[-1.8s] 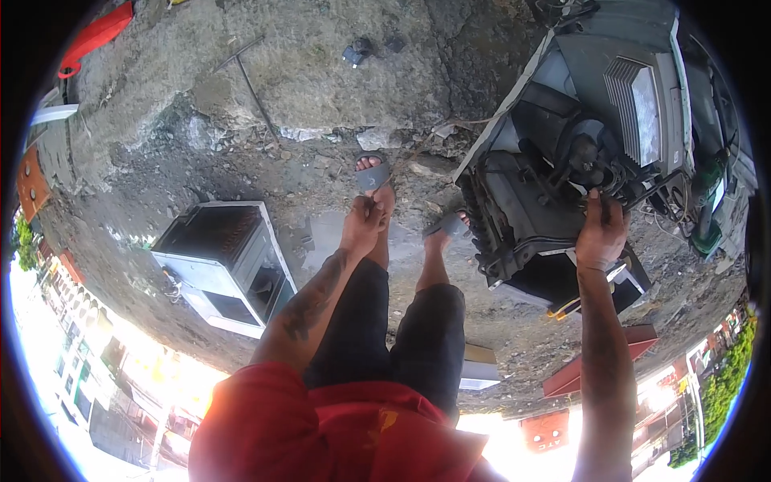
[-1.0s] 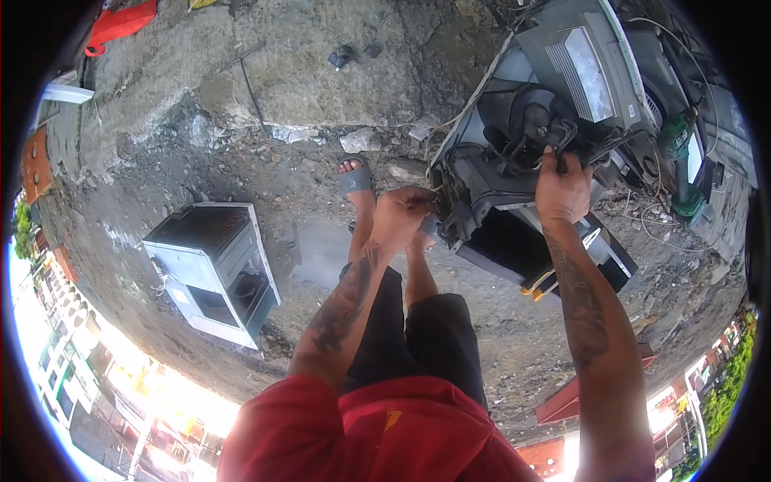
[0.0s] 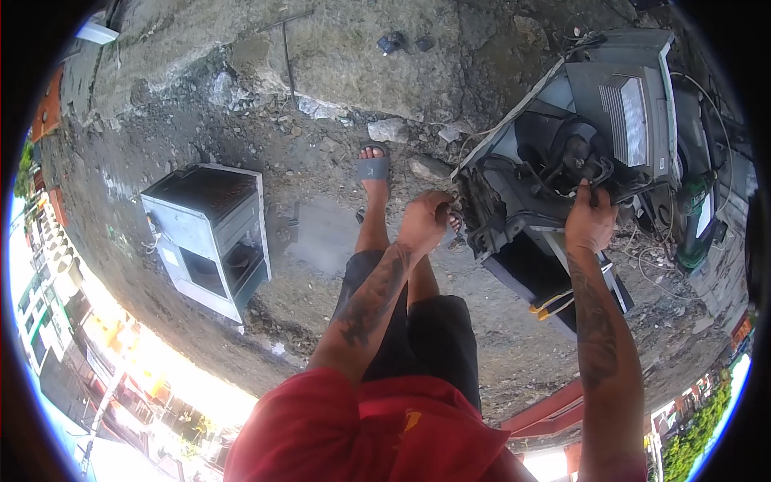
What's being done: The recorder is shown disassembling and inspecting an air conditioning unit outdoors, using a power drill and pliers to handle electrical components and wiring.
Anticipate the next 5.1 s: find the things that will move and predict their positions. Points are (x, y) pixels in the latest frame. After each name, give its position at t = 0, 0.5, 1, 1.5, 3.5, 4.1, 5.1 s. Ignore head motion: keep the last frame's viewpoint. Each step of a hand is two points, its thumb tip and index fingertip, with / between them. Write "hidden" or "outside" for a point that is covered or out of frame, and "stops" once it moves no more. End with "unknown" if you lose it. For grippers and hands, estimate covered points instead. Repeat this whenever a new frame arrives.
thin metal socket wrench: (451, 210) (464, 195) (465, 195) (508, 175) (419, 207) (466, 203) (455, 140)
left hand: (448, 213)/(449, 205) (463, 202)/(465, 194) (463, 203)/(467, 195) (504, 186)/(507, 176) (408, 196)/(413, 185) (461, 207)/(470, 200) (453, 146)/(449, 142)

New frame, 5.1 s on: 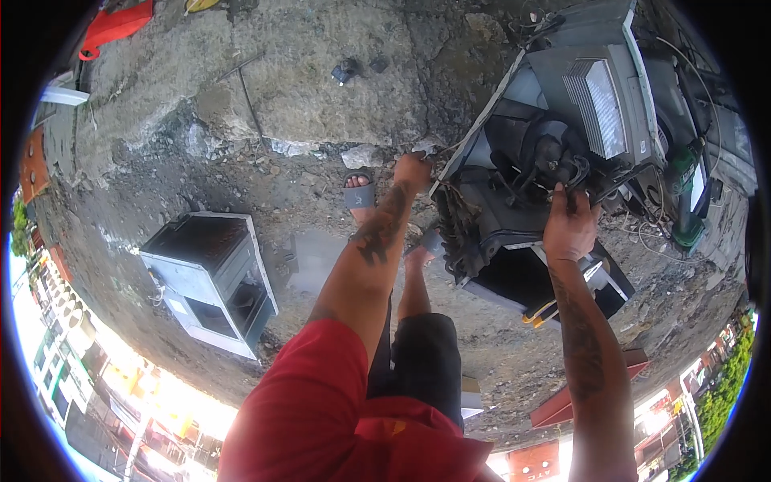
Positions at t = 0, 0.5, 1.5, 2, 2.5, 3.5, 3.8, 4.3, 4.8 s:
thin metal socket wrench: (431, 157) hidden hidden (489, 97) hidden hidden hidden hidden hidden
left hand: (430, 163)/(426, 159) (453, 173)/(443, 166) (482, 129)/(471, 125) (498, 103)/(489, 97) (505, 99)/(492, 95) (302, 355)/(296, 338) (317, 343)/(314, 335) (323, 376)/(332, 372) (345, 343)/(316, 327)
right hand: (557, 186)/(568, 190) (559, 195)/(568, 199) (555, 196)/(566, 199) (556, 196)/(566, 198) (555, 199)/(565, 202) (577, 185)/(589, 191) (537, 278)/(558, 271) (500, 336)/(505, 332) (460, 341)/(462, 336)

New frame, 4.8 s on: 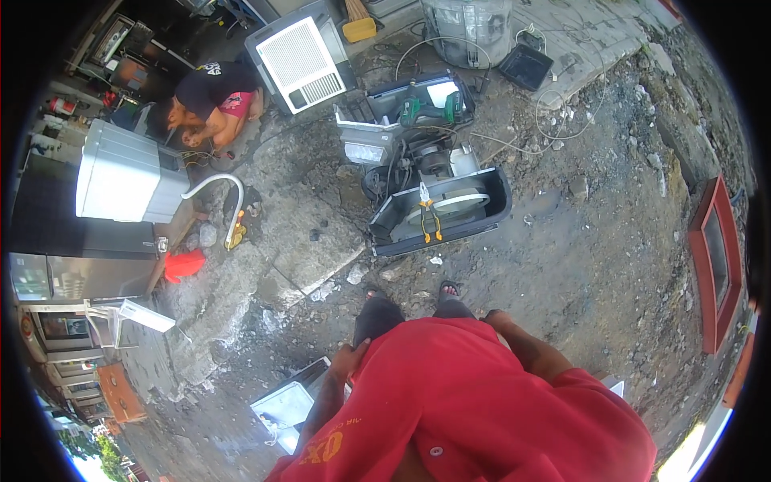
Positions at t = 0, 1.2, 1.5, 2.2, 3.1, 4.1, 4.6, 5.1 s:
thin metal socket wrench: hidden hidden hidden hidden hidden (512, 167) (468, 160) (465, 171)
bent copper tube: hidden hidden hidden hidden (433, 132) (433, 132) (446, 124) (454, 126)
left hand: (366, 341)/(356, 353) (404, 327)/(408, 323) (484, 300)/(482, 300) (564, 216)/(553, 219) (599, 186)/(590, 191) (515, 168)/(512, 169) (471, 155)/(469, 156) (450, 159)/(447, 157)
right hand: (482, 320)/(488, 320) (564, 337)/(563, 337) (608, 322)/(607, 328) (638, 233)/(638, 239) (590, 139)/(589, 135) (446, 167)/(445, 159) (458, 150)/(457, 148) (468, 152)/(462, 152)

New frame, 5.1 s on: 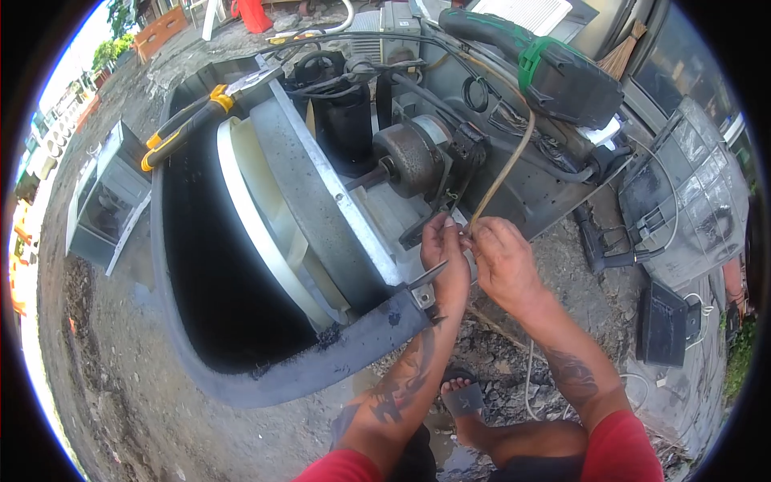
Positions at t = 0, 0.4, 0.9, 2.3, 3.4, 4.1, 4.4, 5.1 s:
thin metal socket wrench: (434, 270) (431, 270) (502, 280) (449, 138) (455, 135) (456, 137) (456, 129) (461, 130)
bent copper tube: (525, 139) (526, 105) (517, 101) (486, 123) (481, 104) stops
left hand: (447, 221)/(450, 216) (449, 224)/(458, 222) (509, 310)/(499, 277) (439, 134)/(446, 125) (444, 122)/(449, 127) (454, 118)/(450, 123) (458, 117)/(447, 124) (437, 130)/(453, 124)
right hand: (478, 245)/(472, 229) (505, 240)/(500, 219) (506, 226)/(506, 223) (448, 148)/(453, 154) (451, 144)/(454, 152) (454, 148)/(462, 152) (455, 141)/(460, 148) (463, 135)/(464, 157)

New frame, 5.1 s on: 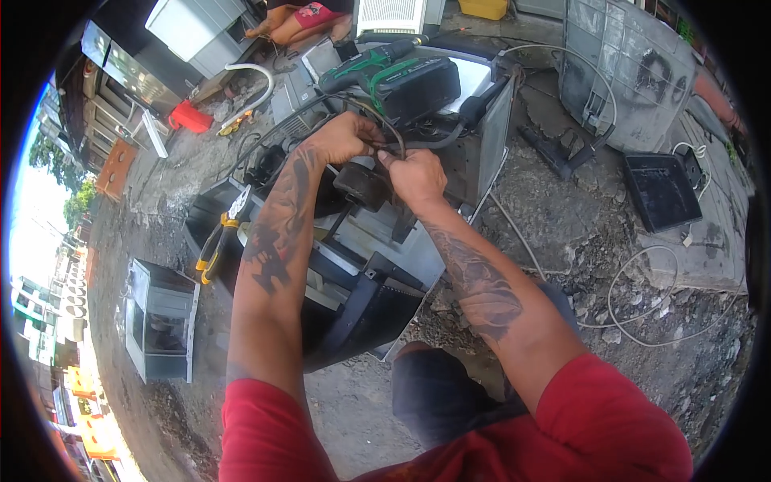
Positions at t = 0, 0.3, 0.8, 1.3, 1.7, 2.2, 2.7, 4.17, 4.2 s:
bent copper tube: (388, 125) (383, 122) (385, 126) (380, 127) (377, 126) (371, 128) (387, 132) stops
right hand: (385, 153)/(398, 163) (386, 153)/(398, 162) (398, 159)/(404, 158) (395, 161)/(394, 151) (397, 159)/(393, 143) (398, 162)/(391, 147) (390, 163)/(395, 160) stops

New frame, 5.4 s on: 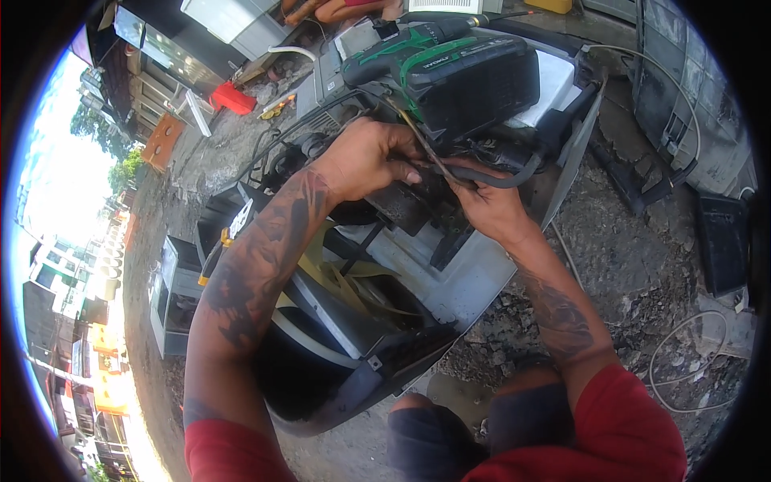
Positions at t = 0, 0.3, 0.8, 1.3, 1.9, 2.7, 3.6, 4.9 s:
bent copper tube: (426, 147) (430, 141) (443, 153) hidden hidden hidden (429, 152) (429, 152)
left hand: (413, 178)/(415, 157) (415, 178)/(417, 157) (429, 197)/(425, 160) (420, 240)/(421, 208) (433, 227)/(425, 197) (455, 202)/(457, 193) (447, 201)/(441, 187) (435, 224)/(428, 196)
right hand: (450, 180)/(441, 160) (452, 183)/(447, 158) (464, 209)/(452, 181) (440, 245)/(446, 216) (466, 250)/(469, 235) outside/(592, 472) (434, 300)/(434, 292) (516, 316)/(512, 299)

